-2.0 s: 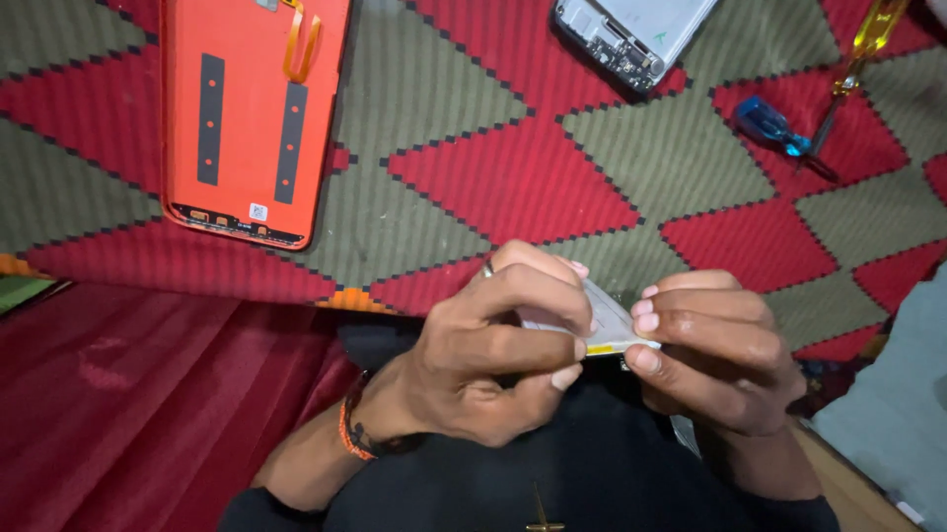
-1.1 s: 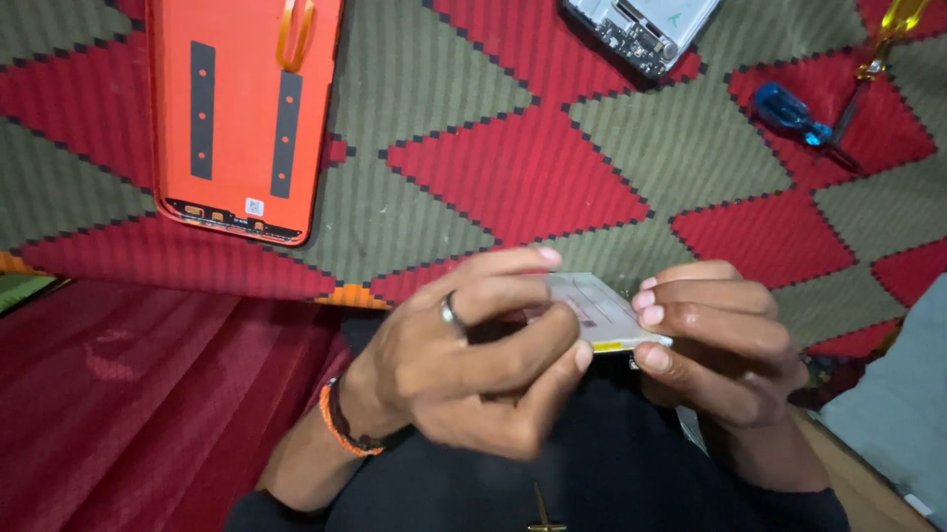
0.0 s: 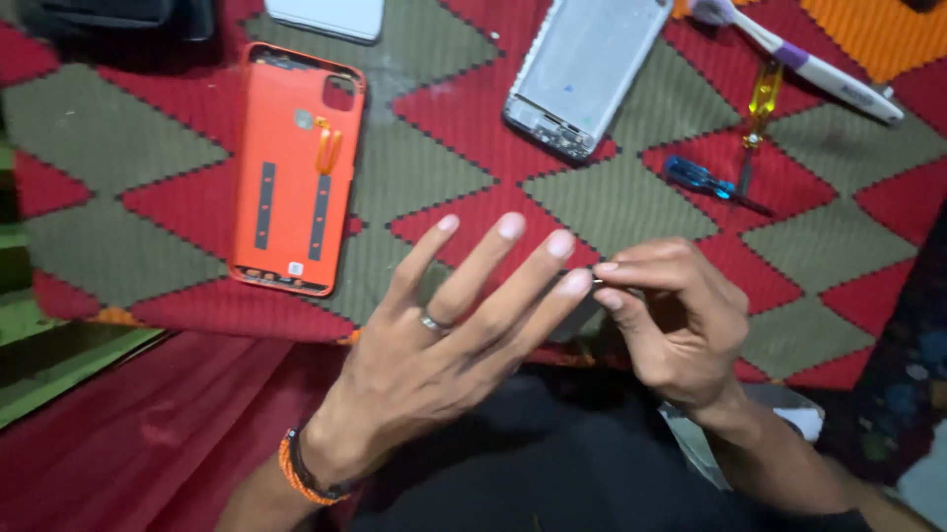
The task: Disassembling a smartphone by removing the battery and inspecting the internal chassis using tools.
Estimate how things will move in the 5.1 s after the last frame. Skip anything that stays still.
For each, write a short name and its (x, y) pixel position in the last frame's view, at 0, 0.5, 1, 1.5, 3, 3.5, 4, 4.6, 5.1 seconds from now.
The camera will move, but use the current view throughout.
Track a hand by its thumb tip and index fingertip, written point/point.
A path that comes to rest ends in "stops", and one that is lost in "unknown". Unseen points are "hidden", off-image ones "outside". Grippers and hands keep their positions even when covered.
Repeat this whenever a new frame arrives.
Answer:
white phone battery: (586, 303) (540, 305) (230, 196) (165, 190) (173, 196) stops
grey phone chassis: (589, 59) (589, 59) (589, 59) (589, 59) (616, 41) (596, 118) (619, 93) (610, 86) (593, 89)
blue screwdriver: (710, 183) (710, 183) (710, 183) (710, 183) (824, 155) (891, 36) (837, 11) stops
white and purple toothbrush: (793, 56) (793, 56) (793, 56) (793, 56) (793, 56) (793, 56) (793, 56) (803, 37) (800, 48)
phone motherboard: hidden outside outside hidden outside (633, 24) outside outside (610, 3)
small charging circuit board: (559, 136) (559, 136) (559, 136) (559, 136) (565, 166) (578, 237) (598, 218) (589, 213) (580, 212)
left hand: (543, 325)/(583, 276) (532, 337)/(553, 281) (259, 291)/(158, 127) (170, 265)/(119, 125) (585, 178)/(559, 127) (577, 248)/(546, 220) (585, 170)/(539, 163) (574, 76)/outside (573, 84)/outside
right hand: (603, 289)/(608, 275) (565, 270)/(564, 252) (626, 239)/(615, 210) (655, 291)/(641, 274) (825, 171)/(855, 138) (919, 49)/(939, 11) (836, 49)/(868, 5) (804, 57)/(826, 19) (744, 137)/(776, 85)

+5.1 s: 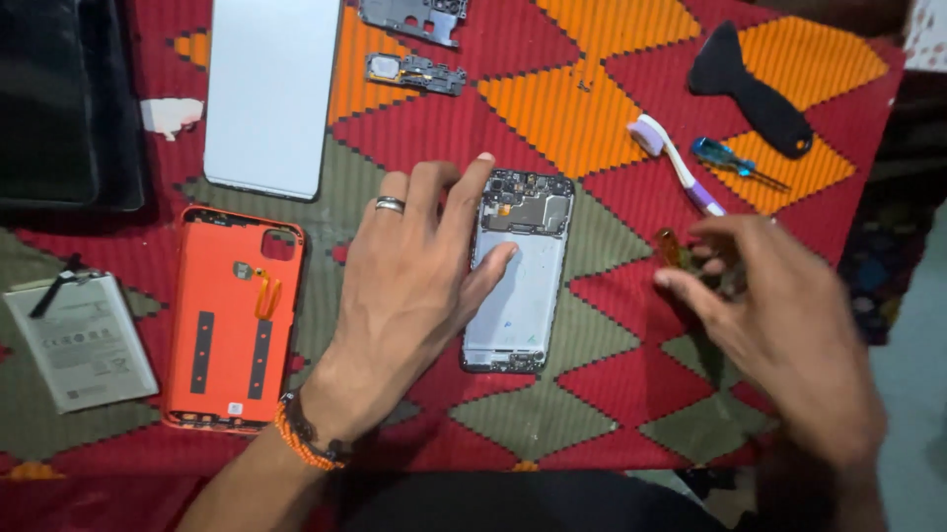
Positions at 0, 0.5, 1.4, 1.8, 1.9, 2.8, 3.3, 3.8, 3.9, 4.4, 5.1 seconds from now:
grey phone chassis: (518, 272) (515, 272) (500, 277) (505, 277) (506, 278) (506, 284) (506, 289) (515, 294) (516, 295) (518, 298) (526, 317)
small charging circuit board: (515, 361) (509, 362) (498, 366) (501, 366) (501, 366) (507, 370) (507, 377) (516, 381) (517, 381) (521, 383) (530, 400)
left hand: (504, 241)/(481, 161) (505, 243)/(477, 162) (504, 245)/(472, 161) (501, 244)/(470, 162) (501, 244)/(469, 162) (491, 243)/(476, 171) (494, 237)/(480, 177) (499, 238)/(486, 185) (498, 238)/(486, 187) (504, 237)/(488, 186) (506, 243)/(509, 221)
right hand: (657, 283)/(682, 240) (593, 230)/(599, 203) (563, 144)/(573, 140) (576, 82)/(584, 87) (581, 76)/(585, 83) (544, 233)/(546, 187) (536, 248)/(540, 192) (538, 248)/(549, 198) (539, 247)/(551, 196) (542, 243)/(553, 205) (569, 241)/(563, 222)

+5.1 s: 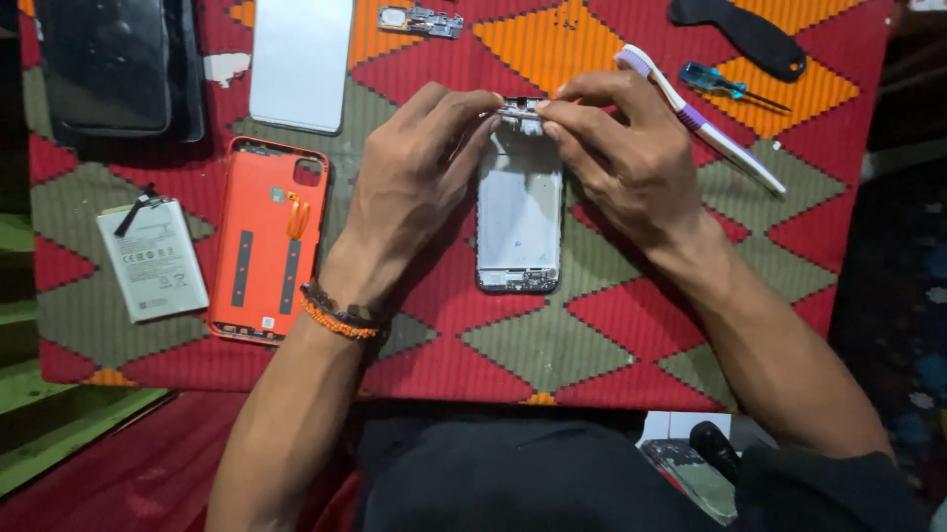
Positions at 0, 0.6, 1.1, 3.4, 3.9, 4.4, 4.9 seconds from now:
grey phone chassis: (519, 198) (533, 197) (526, 196) hidden (513, 196) (515, 222) (522, 276)
phone motherboard: (519, 112) (423, 74) (431, 126) stops
small charging circuit board: (528, 279) (542, 282) hidden hidden (390, 138) stops
left hand: (495, 124)/(495, 102) (389, 86)/(384, 67) (636, 374)/(669, 354) (391, 185)/(390, 179) (421, 174)/(407, 153) (478, 220)/(475, 178) (483, 265)/(485, 227)
right hand: (552, 120)/(546, 105) (583, 113)/(577, 102) (569, 111)/(567, 112) unknown

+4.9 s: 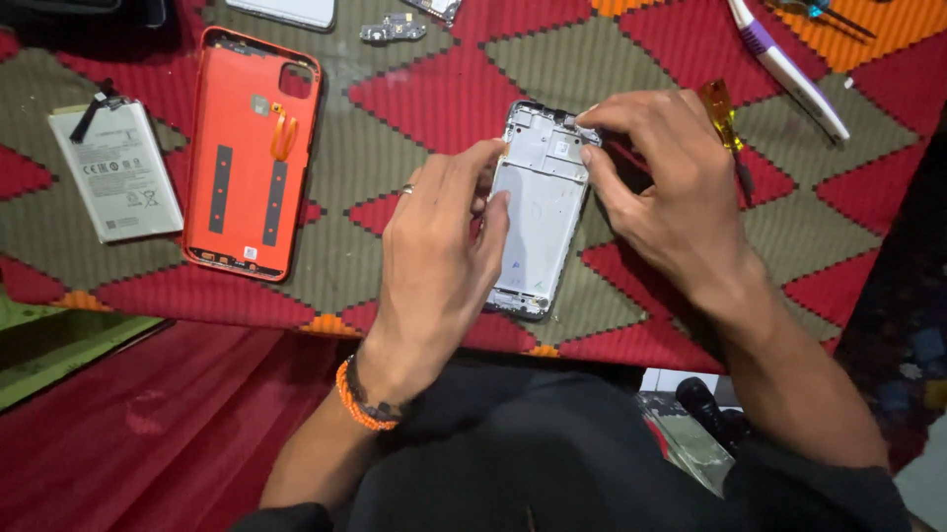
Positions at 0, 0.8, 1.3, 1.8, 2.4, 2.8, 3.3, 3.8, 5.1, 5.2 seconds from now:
grey phone chassis: (539, 210) (529, 249) (527, 248) (526, 246) (532, 245) (529, 245) (531, 247) (536, 252) (526, 257) (528, 256)
thin button flex strip: hidden (525, 194) (526, 197) (524, 196) (527, 196) (526, 195) (523, 203) (540, 202) (544, 201) (547, 199)
left hand: (495, 194)/(501, 147) (504, 211)/(494, 205) (507, 209)/(496, 209) (505, 206)/(494, 208) (505, 206)/(494, 209) (506, 205)/(494, 208) (520, 210)/(503, 197) (519, 206)/(517, 208) (512, 217)/(519, 201) (513, 221)/(521, 195)
right hand: (586, 141)/(590, 121) (548, 193)/(548, 154) (550, 190)/(557, 177) (553, 188)/(558, 177) (552, 187)/(557, 180) (547, 185)/(545, 170) (549, 192)/(549, 183) (553, 202)/(557, 189) (566, 201)/(575, 195) (569, 197)/(578, 190)

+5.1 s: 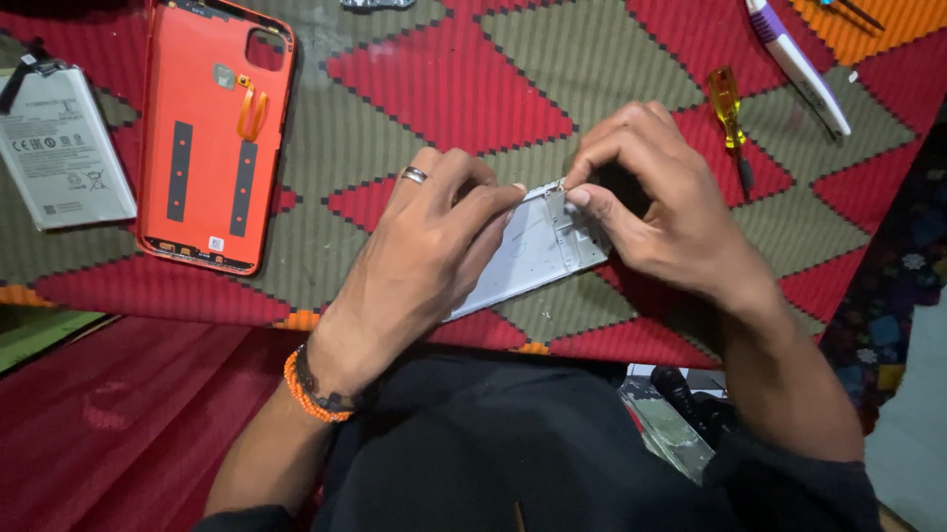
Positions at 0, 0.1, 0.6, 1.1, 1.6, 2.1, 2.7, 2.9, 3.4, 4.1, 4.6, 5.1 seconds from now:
grey phone chassis: (522, 251) (525, 250) (536, 260) (519, 257) (522, 257) (543, 239) (563, 206) (571, 210) (585, 203) (565, 198) (575, 188) (597, 196)
thin button flex strip: (543, 191) (547, 189) (561, 190) (378, 76) (364, 48) stops
left hand: (510, 207)/(517, 191) (510, 212)/(520, 184) (561, 200)/(555, 195) (368, 81)/(380, 97) (331, 55)/(322, 9) (505, 298)/(518, 228) (562, 282)/(513, 217) (544, 260)/(505, 188) (531, 240)/(532, 186) outside/(730, 422) (696, 445)/(630, 306) (589, 271)/(584, 176)
right hand: (566, 191)/(576, 185) (570, 188)/(580, 180) (572, 193)/(579, 184) (584, 171)/(593, 147) (626, 132)/(627, 127) (646, 116)/(645, 117) (634, 163)/(611, 98) (644, 136)/(616, 91) (647, 112)/(619, 84) (645, 121)/(627, 77) (648, 135)/(670, 68) (674, 153)/(677, 90)

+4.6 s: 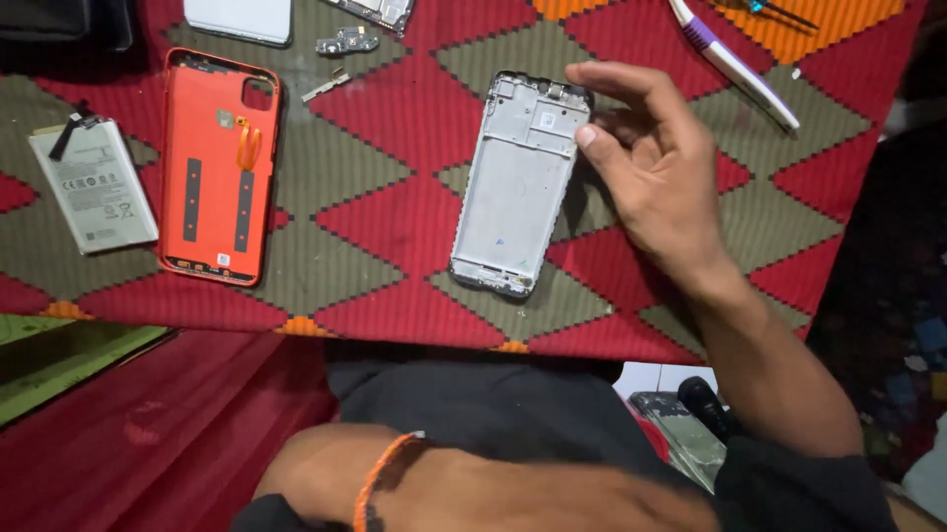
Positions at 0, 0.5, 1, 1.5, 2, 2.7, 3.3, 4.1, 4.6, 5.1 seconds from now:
grey phone chassis: (519, 185) (526, 187) (524, 177) (531, 184) (529, 184) (522, 184) (567, 169) (510, 161) (512, 156) (491, 158)
blue screwdriver: (755, 6) (755, 6) (755, 6) (755, 6) (755, 6) (755, 6) (755, 6) (755, 6) (755, 6) outside
left hand: (643, 418)/(574, 288) (528, 256)/(514, 171) (484, 207)/(491, 157) (482, 206)/(496, 161) (474, 200)/(494, 164) (465, 200)/(491, 186) (523, 256)/(527, 196) (465, 203)/(435, 137) (472, 215)/(457, 176) (461, 157)/(465, 121)
right hand: (581, 134)/(588, 73) (591, 145)/(587, 90) (578, 117)/(586, 79) (591, 112)/(604, 67) (590, 109)/(600, 68) (574, 134)/(583, 72) (600, 134)/(604, 82) (571, 149)/(556, 134) (566, 140)/(555, 130) (762, 14)/(767, 4)

